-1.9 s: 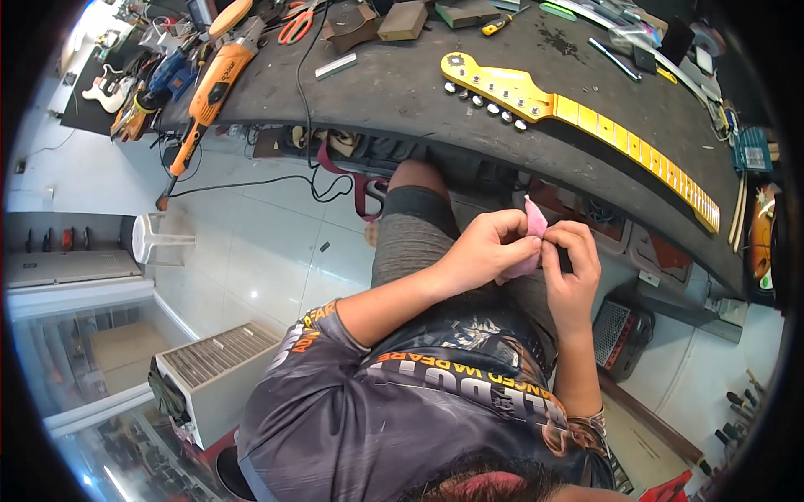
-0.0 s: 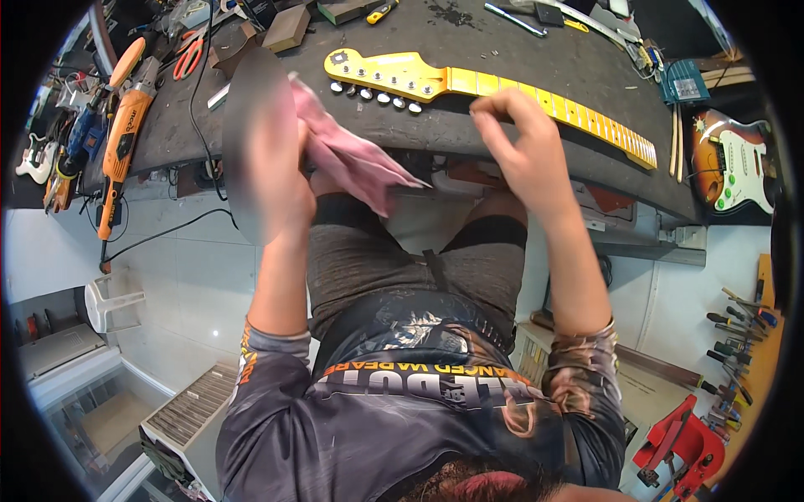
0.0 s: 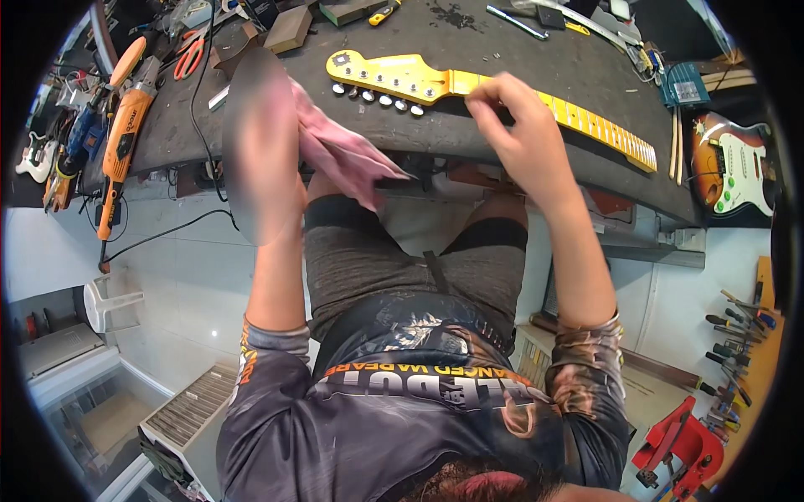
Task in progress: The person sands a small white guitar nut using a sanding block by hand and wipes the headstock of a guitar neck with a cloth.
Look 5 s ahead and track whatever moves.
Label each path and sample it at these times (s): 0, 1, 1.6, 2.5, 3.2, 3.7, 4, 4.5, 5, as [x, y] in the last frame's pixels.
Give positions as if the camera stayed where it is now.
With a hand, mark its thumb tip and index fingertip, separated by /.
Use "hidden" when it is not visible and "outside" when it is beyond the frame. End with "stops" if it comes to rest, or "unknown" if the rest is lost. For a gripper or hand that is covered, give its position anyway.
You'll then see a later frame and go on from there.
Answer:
pink cloth: [339, 151] [319, 157] [306, 145] [301, 139] [431, 186] [455, 258] [436, 260] [454, 229] [440, 252]
left hand: [292, 114]/[296, 111] [280, 96]/[280, 93] [274, 96]/[279, 92] [256, 100]/[260, 91] [410, 164]/[422, 156] [454, 238]/[464, 232] [460, 230]/[463, 231] [496, 221]/[496, 220] [471, 225]/[474, 229]
right hand: [475, 111]/[477, 106] [441, 79]/[438, 77] [521, 50]/[517, 43] [470, 17]/[476, 14] [469, 179]/[472, 172] [468, 240]/[474, 220] [474, 247]/[478, 232] [517, 257]/[523, 248] [490, 256]/[496, 235]

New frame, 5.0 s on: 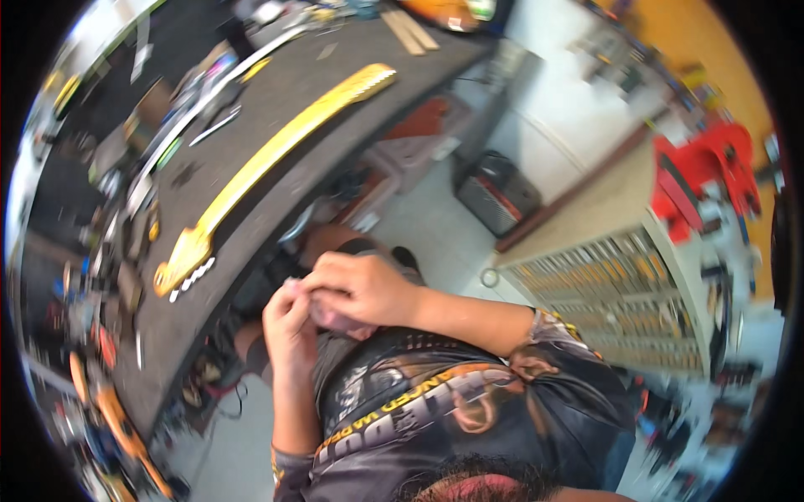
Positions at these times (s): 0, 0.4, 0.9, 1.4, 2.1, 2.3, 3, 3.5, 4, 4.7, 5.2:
pink cloth: [329, 314] [340, 309] [354, 301] [131, 124] [260, 106] stops
brown and yellow sanding block: [129, 286] [129, 286] [129, 286] [127, 282] [125, 278] [120, 279] [217, 287] [292, 309] [267, 293] [272, 291] [245, 292]
small guitar nut: hidden hidden [317, 285] hidden hidden hidden [288, 287] hidden hidden hidden [285, 280]
left hand: [299, 289]/[306, 287] [297, 304]/[307, 302] [292, 292]/[305, 296] [89, 88]/[106, 80] [143, 274]/[119, 283] [128, 282]/[108, 288] [254, 316]/[216, 288] [288, 332]/[263, 309] [271, 323]/[254, 297] [272, 321]/[251, 291] [261, 326]/[241, 291]
right hand: [320, 295]/[302, 283] [304, 304]/[297, 298] [318, 276]/[321, 276] [327, 257]/[328, 256] [338, 226]/[344, 235] [311, 244]/[311, 247] [288, 276]/[278, 277] [278, 282]/[277, 284] [279, 276]/[281, 283] [285, 284]/[283, 286] [287, 279]/[285, 277]

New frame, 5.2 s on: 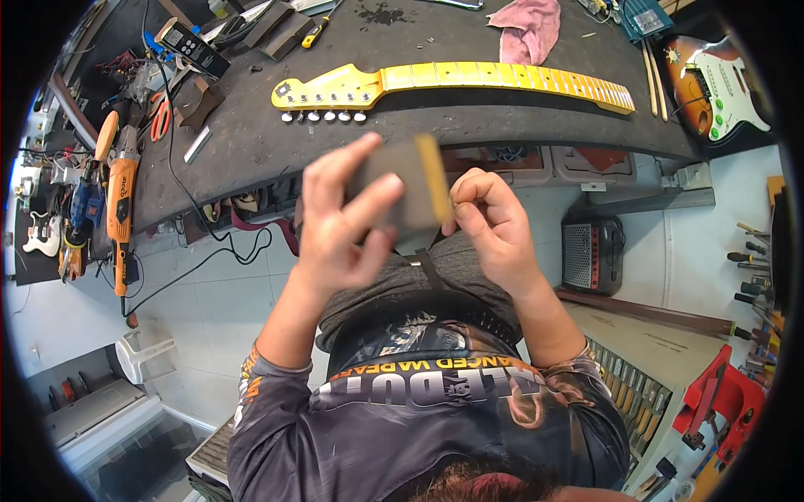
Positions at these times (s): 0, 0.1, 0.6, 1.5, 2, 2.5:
brown and yellow sanding block: [407, 183] [455, 242] [393, 167] [466, 268] [416, 224] [416, 260]
small guitar nut: [454, 205] [454, 206] [458, 212] [451, 213] [448, 214] [444, 227]
left hand: [385, 224]/[413, 184] [410, 250]/[449, 226] [377, 219]/[406, 170] [415, 266]/[444, 248] [399, 238]/[404, 231] [436, 264]/[393, 246]
right hand: [457, 206]/[455, 203] [455, 210]/[454, 205] [458, 214]/[459, 205] [453, 211]/[446, 212] [447, 215]/[446, 217] [445, 215]/[447, 221]

